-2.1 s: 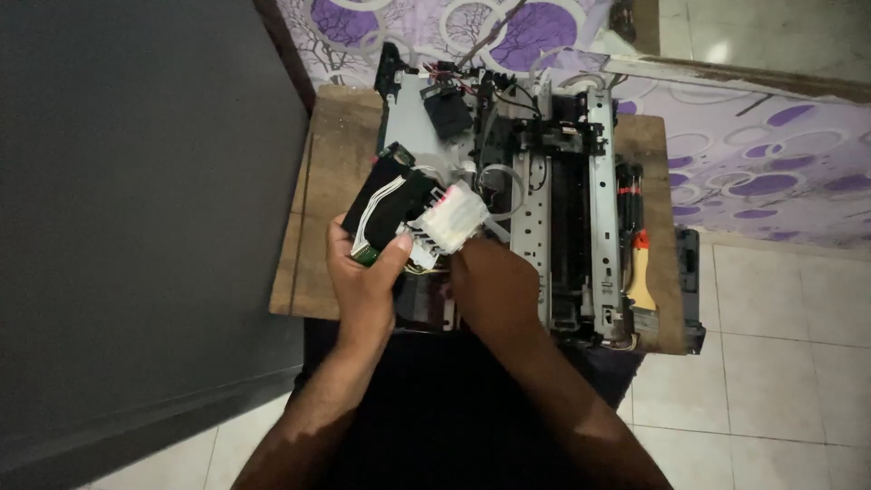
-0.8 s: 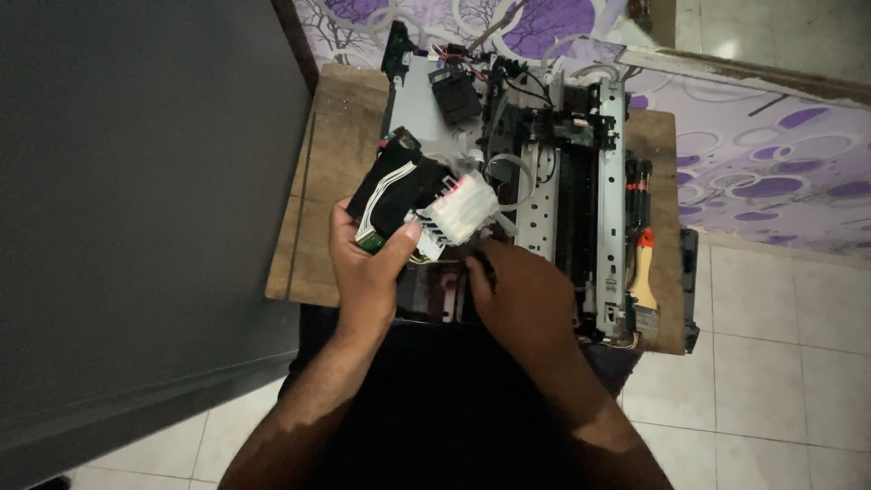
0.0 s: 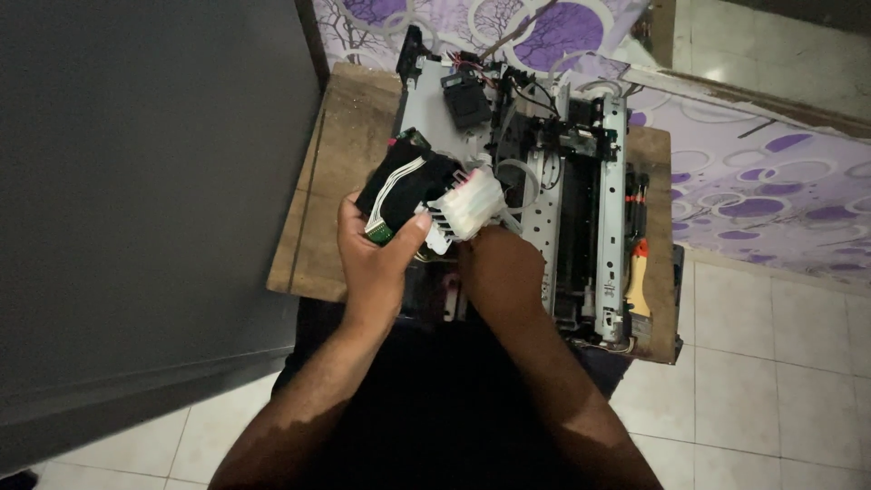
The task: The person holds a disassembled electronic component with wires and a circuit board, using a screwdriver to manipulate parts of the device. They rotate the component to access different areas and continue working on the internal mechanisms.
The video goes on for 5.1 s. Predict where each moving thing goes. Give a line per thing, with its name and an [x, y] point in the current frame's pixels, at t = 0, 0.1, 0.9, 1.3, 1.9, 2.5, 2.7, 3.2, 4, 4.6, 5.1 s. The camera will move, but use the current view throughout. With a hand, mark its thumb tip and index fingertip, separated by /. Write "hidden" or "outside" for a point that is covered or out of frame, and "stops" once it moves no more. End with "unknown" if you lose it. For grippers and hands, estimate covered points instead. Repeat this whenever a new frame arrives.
black printhead assembly with white cable and ink dampers: [425, 195] [425, 193] [426, 194] [433, 191] [437, 193] [439, 196] [443, 197] [452, 197] [443, 199] [437, 197] [431, 198]
left hand: [432, 217]/[387, 197] [432, 215]/[388, 196] [435, 216]/[391, 197] [427, 219]/[395, 198] [433, 225]/[400, 202] [445, 227]/[399, 204] [452, 232]/[404, 207] [468, 249]/[414, 198] [458, 243]/[407, 202] [438, 236]/[395, 200] [444, 235]/[392, 202]
right hand: [458, 234]/[474, 258] [458, 238]/[473, 257] [454, 263]/[471, 261] [516, 488]/[512, 484] [505, 466]/[503, 470] [464, 281]/[468, 264] [468, 269]/[468, 262] [474, 259]/[476, 254] [467, 271]/[462, 228] [461, 285]/[445, 239] [456, 293]/[441, 244]

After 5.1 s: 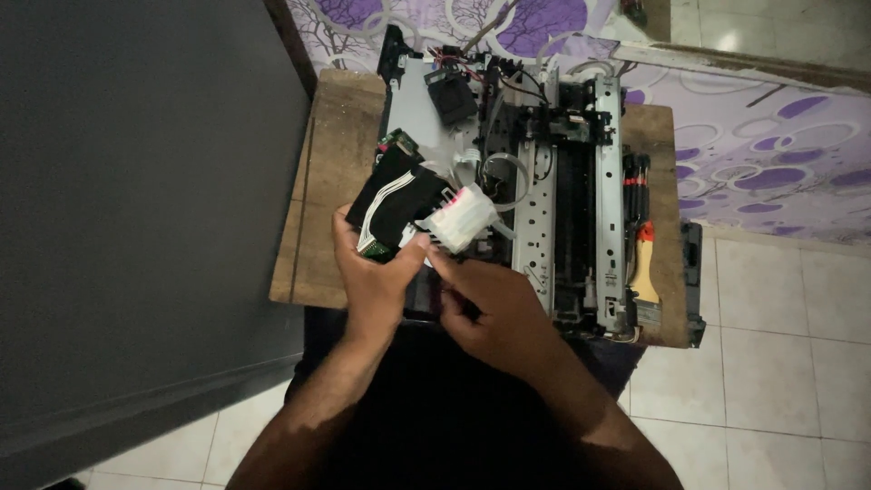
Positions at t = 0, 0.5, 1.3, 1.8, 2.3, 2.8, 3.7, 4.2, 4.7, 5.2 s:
right hand: [446, 296]/[425, 248] [452, 297]/[432, 246] [446, 275]/[445, 263] [426, 256]/[431, 255] [424, 256]/[426, 258] [425, 258]/[423, 256] [435, 263]/[434, 255] [430, 255]/[430, 255] [423, 252]/[427, 256] [430, 241]/[432, 234]

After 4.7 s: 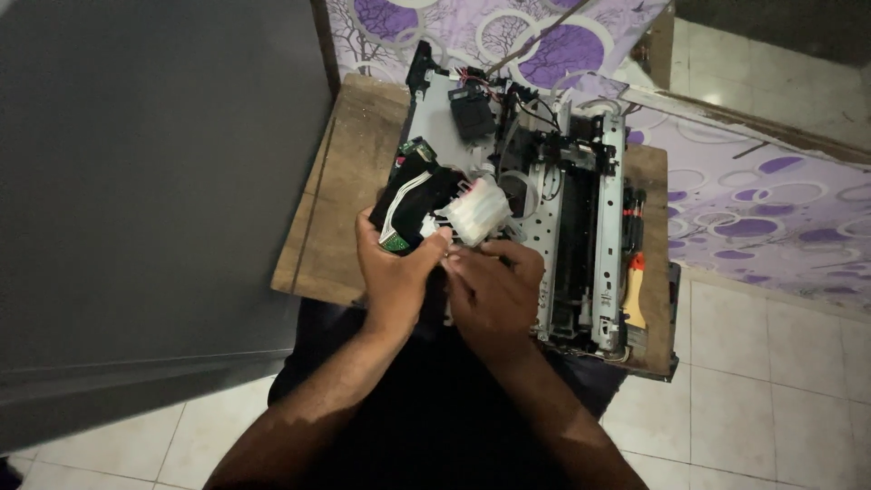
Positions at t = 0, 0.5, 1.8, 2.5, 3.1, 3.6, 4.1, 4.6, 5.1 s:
black and red multi-bit screwdriver: [631, 231] [631, 231] [631, 231] [631, 231] [631, 231] [631, 231] [639, 222] outside [589, 459]
right hand: [447, 252]/[451, 256] [455, 242]/[457, 236] [446, 254]/[454, 257] [447, 250]/[456, 257] [587, 291]/[613, 284] [638, 254]/[667, 231] [622, 226]/[632, 228] outside outside/[547, 445]

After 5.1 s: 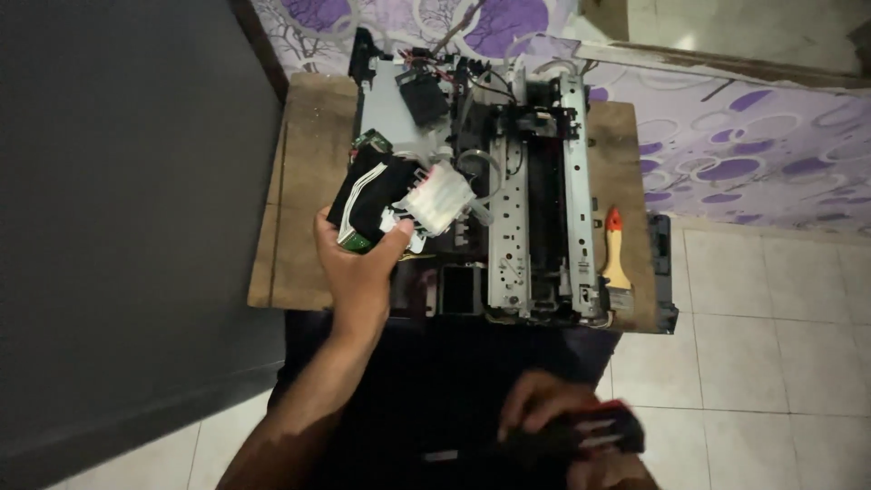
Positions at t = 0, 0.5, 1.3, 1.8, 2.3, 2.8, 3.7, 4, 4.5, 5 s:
black and red multi-bit screwdriver: [565, 437] [558, 469] [494, 347] [484, 347] [455, 362] [475, 344] [481, 333] [502, 323] [505, 320] [508, 309]
left hand: [405, 223]/[361, 207] [404, 223]/[357, 204] [404, 227]/[359, 208] [407, 229]/[358, 206] [404, 225]/[358, 205] [413, 230]/[360, 204] [421, 235]/[365, 204] stops
right hand: [584, 468]/[529, 426] outside/[522, 455] [492, 379]/[487, 318] [478, 373]/[476, 324] [447, 388]/[431, 344] [467, 363]/[451, 323] [472, 358]/[453, 320] [486, 361]/[503, 304] [497, 345]/[498, 283] [501, 330]/[496, 286]

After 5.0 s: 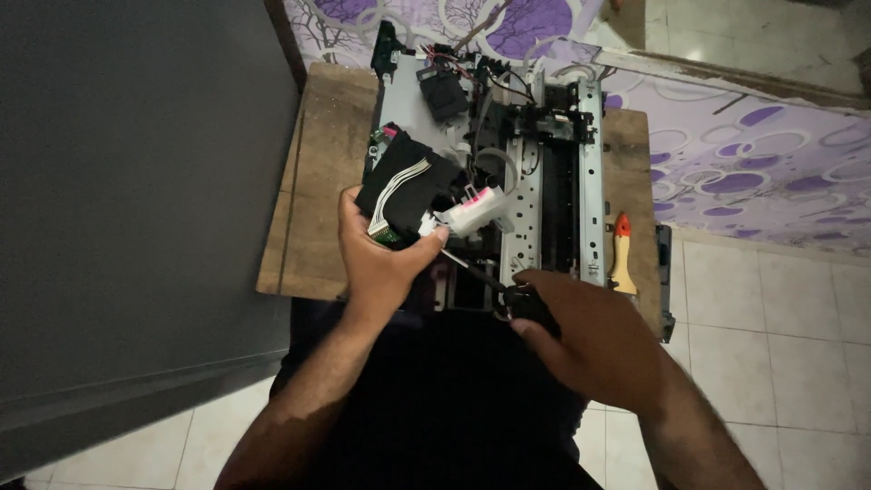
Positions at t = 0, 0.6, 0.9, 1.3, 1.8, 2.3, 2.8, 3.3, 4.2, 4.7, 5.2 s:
right hand: [515, 326]/[511, 283] [519, 316]/[513, 272] [507, 344]/[531, 292] [500, 335]/[517, 273] [500, 339]/[515, 277] [498, 333]/[520, 270] [522, 307]/[509, 282] [514, 311]/[511, 284] [507, 335]/[514, 283] [508, 347]/[521, 286] [520, 305]/[513, 286]

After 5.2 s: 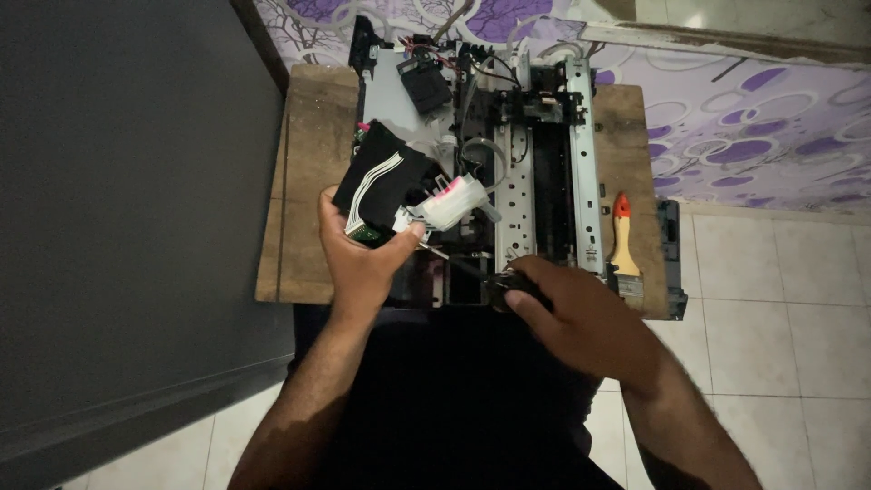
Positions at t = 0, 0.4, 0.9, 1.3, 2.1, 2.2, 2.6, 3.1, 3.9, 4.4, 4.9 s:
right hand: [511, 299]/[505, 279] [502, 311]/[502, 277] [507, 298]/[506, 271] [520, 280]/[495, 271] [523, 288]/[522, 304] [507, 332]/[519, 263] [521, 291]/[517, 252] [513, 327]/[526, 273] [514, 307]/[513, 291] [504, 335]/[480, 271] [513, 300]/[478, 268]

